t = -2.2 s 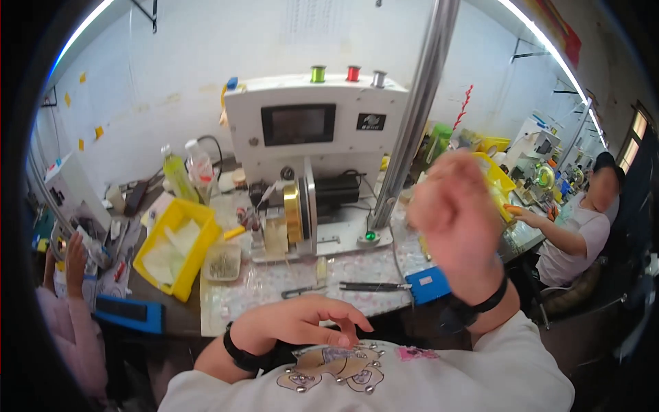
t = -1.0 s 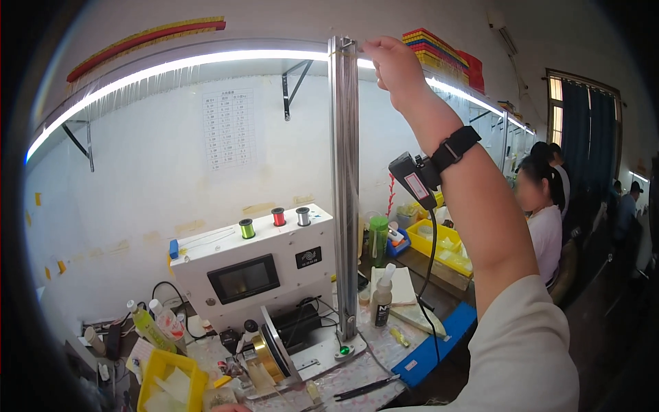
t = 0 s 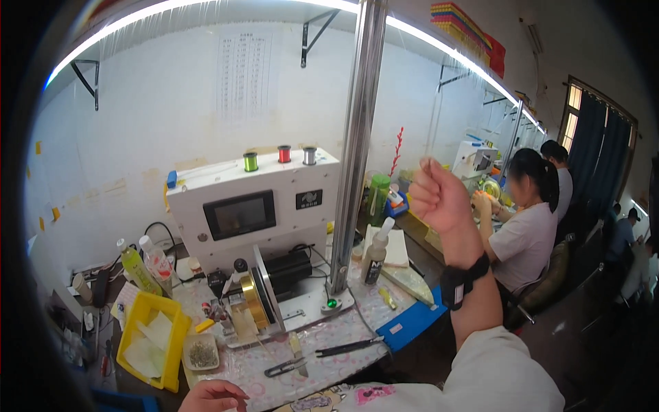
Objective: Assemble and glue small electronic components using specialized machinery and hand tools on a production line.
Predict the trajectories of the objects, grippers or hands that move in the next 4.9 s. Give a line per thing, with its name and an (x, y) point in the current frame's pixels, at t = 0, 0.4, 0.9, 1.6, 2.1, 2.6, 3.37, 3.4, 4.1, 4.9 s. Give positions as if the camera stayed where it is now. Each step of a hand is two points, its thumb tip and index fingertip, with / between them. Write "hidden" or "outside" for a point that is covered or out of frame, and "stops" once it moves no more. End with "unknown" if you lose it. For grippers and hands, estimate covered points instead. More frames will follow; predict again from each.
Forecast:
left hand: (236, 399)/(242, 394) (229, 403)/(240, 397) (250, 382)/(258, 378) (263, 373)/(271, 368) (264, 375)/(271, 369) (266, 373)/(272, 369) (236, 395)/(242, 386) (229, 396)/(235, 386) (253, 322)/(263, 298) (237, 310)/(235, 311)
right hand: (429, 161)/(423, 166) (364, 272)/(366, 276) (359, 273)/(357, 278) (348, 274)/(349, 277) (346, 275)/(347, 277) (345, 279)/(345, 281) (345, 269)/(345, 269) (342, 271)/(341, 271) (266, 288)/(263, 287) (297, 303)/(291, 301)

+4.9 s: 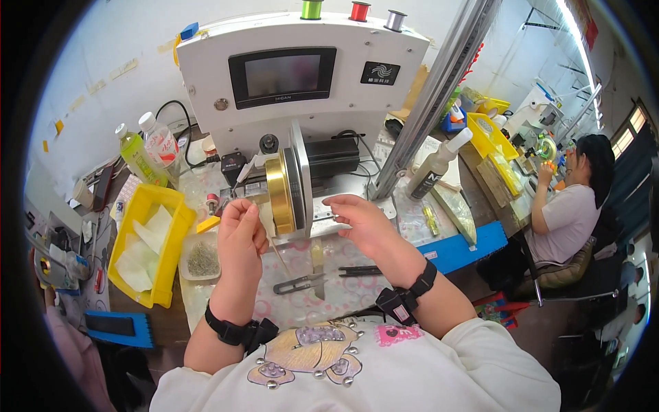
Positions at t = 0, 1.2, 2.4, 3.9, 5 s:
left hand: (253, 207)/(251, 208) (201, 323)/(200, 312) (236, 288)/(233, 282) (226, 273)/(226, 266) (224, 199)/(222, 196)
right hand: (331, 206)/(323, 201) (248, 274)/(244, 269) (248, 280)/(248, 275) (247, 273)/(244, 267) (241, 200)/(242, 206)

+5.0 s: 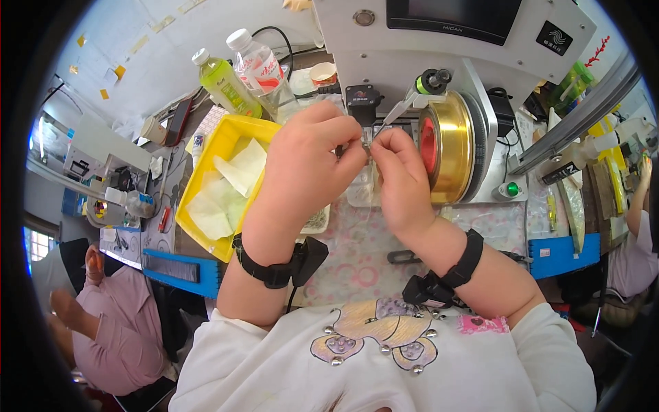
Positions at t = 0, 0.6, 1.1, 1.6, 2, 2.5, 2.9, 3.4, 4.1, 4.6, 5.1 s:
left hand: (352, 143)/(351, 138) (352, 142)/(356, 134) (350, 159)/(362, 143) (330, 106)/(341, 94) (326, 96)/(378, 120) (327, 99)/(377, 127) (355, 212)/(368, 191) (374, 206)/(364, 193) (399, 224)/(383, 154) (395, 192)/(390, 162) (362, 168)/(350, 149)
right hand: (375, 147)/(374, 154) (373, 141)/(373, 146) (371, 141)/(374, 147) (368, 141)/(373, 145) (386, 140)/(380, 148) (377, 155)/(376, 156) (446, 287)/(430, 240) (532, 238)/(537, 220) (554, 206)/(560, 189) (554, 202)/(564, 178) (559, 184)/(569, 159)

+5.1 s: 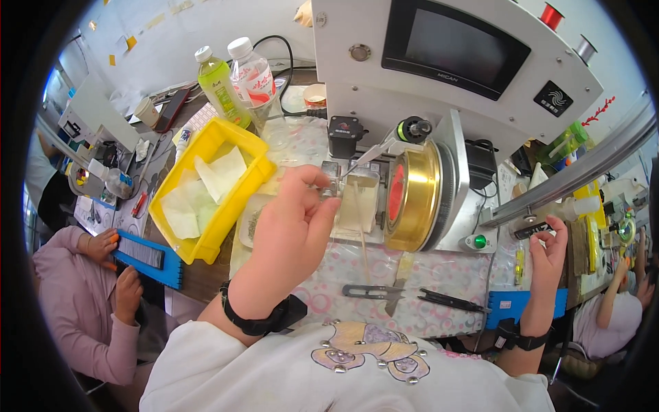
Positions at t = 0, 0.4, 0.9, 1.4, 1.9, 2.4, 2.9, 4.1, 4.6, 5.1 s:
wooden glue swab stick: (361, 232) (361, 232) (361, 232) (361, 232) (361, 232) (361, 232) hidden hidden hidden (362, 212)
left hand: (329, 202)/(321, 182) (296, 172)/(290, 149) (304, 180)/(304, 159) (338, 174)/(335, 170) (332, 161)/(332, 159) (339, 197)/(336, 194) (298, 325)/(304, 328) (347, 173)/(344, 182) (335, 264)/(342, 257) (340, 258)/(344, 257)
right hand: (531, 241)/(546, 217) (529, 238)/(544, 212) (563, 246)/(590, 223) (397, 138)/(423, 117) (396, 142)/(413, 119) (399, 133)/(406, 102) (339, 236)/(319, 234) (351, 192)/(344, 191) (378, 269)/(369, 251) (379, 272)/(372, 259)

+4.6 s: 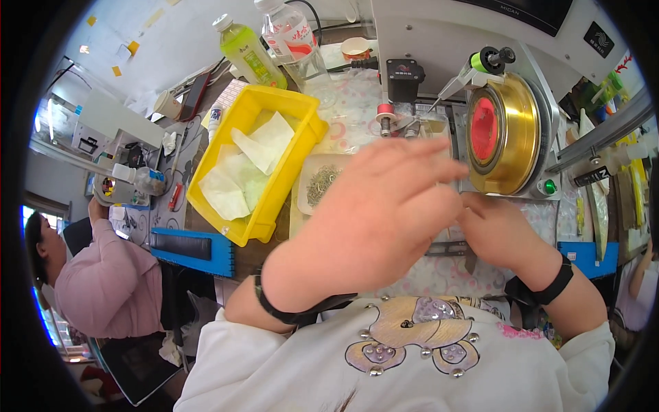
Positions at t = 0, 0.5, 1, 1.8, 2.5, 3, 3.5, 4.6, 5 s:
wooden glue swab stick: hidden (432, 161) (455, 173) (440, 169) (441, 184) stops
left hand: (431, 215)/(443, 204) (426, 211)/(433, 208) (424, 211)/(427, 209) (419, 211)/(427, 206) (416, 209)/(425, 207) (416, 204)/(424, 201) (342, 84)/(349, 97) (342, 102)/(348, 110) (341, 100)/(347, 108)
right hand: (457, 222)/(445, 203) (457, 226)/(449, 212) (481, 262)/(473, 244) (469, 229)/(451, 204) (538, 223)/(547, 185) (521, 269)/(531, 236) stops

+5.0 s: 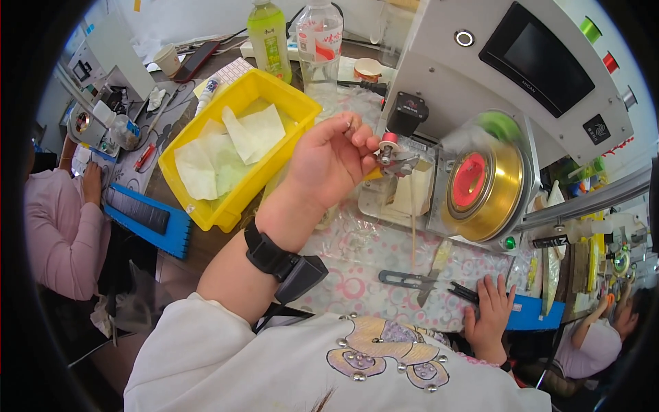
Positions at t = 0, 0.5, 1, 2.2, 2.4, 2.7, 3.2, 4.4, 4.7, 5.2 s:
black thread snips: (466, 294) (466, 294) (466, 294) (466, 294) (466, 294) (466, 294) (466, 294) (466, 294) (471, 301) (554, 301)
yellow-handled clamp lever: (374, 175) (374, 175) (374, 175) (374, 175) (374, 175) (374, 175) (374, 175) (379, 175) (380, 175) (361, 177)
left hand: (346, 117)/(349, 127) (366, 126)/(370, 138) (343, 122)/(345, 132) (345, 120)/(346, 133) (345, 119)/(346, 132) (346, 119)/(347, 132) (345, 120)/(346, 132) (380, 157)/(382, 141) (376, 159)/(373, 153) (434, 210)/(430, 211)
right hand: (469, 308)/(482, 284) (470, 301)/(483, 278) (466, 306)/(479, 282) (468, 309)/(482, 285) (469, 309)/(483, 283) (469, 308)/(482, 284) (469, 309)/(482, 282) (477, 308)/(482, 292) (479, 308)/(483, 301) (542, 297)/(553, 283)

